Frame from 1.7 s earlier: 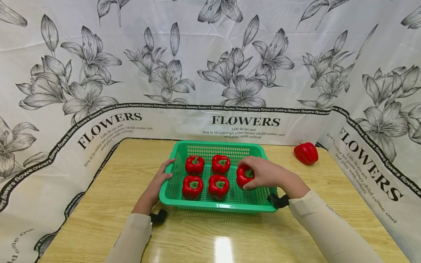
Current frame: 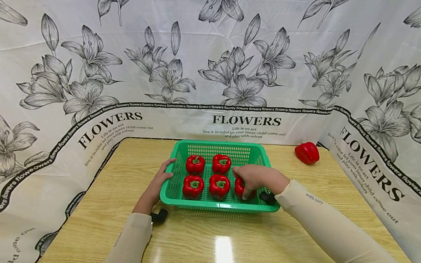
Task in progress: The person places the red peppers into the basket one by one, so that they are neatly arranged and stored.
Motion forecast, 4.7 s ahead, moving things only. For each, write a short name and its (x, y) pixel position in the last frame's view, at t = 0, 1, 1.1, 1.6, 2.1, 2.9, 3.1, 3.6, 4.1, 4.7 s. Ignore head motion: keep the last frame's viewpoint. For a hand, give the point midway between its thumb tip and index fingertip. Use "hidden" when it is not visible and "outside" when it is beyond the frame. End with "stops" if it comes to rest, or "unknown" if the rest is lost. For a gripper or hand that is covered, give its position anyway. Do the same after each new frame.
right hand: (247, 188) (251, 183) (252, 182) (257, 175) (262, 160) (280, 143) (285, 142) (291, 142) (294, 143) (300, 146)

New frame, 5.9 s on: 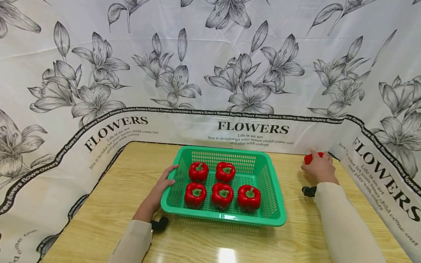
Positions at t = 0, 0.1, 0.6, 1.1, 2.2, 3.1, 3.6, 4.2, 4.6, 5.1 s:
red bell pepper: (314, 161) (315, 161) (314, 165) (316, 170) (304, 165) (298, 162) (295, 161) (293, 162) (294, 161) (289, 159)
right hand: (312, 158) (313, 158) (315, 163) (318, 161) (303, 158) (295, 154) (293, 152) (290, 154) (293, 156) (290, 152)

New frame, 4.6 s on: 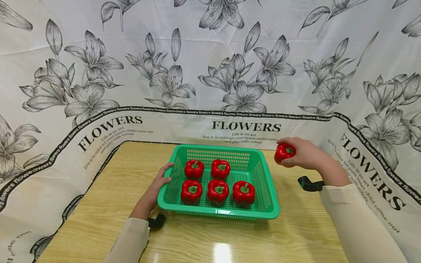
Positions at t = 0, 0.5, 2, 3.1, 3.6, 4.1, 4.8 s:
red bell pepper: (285, 153) (281, 151) (257, 155) (247, 161) (245, 165) (243, 166) (243, 168)
right hand: (285, 152) (282, 149) (258, 153) (249, 160) (247, 163) (245, 165) (244, 167)

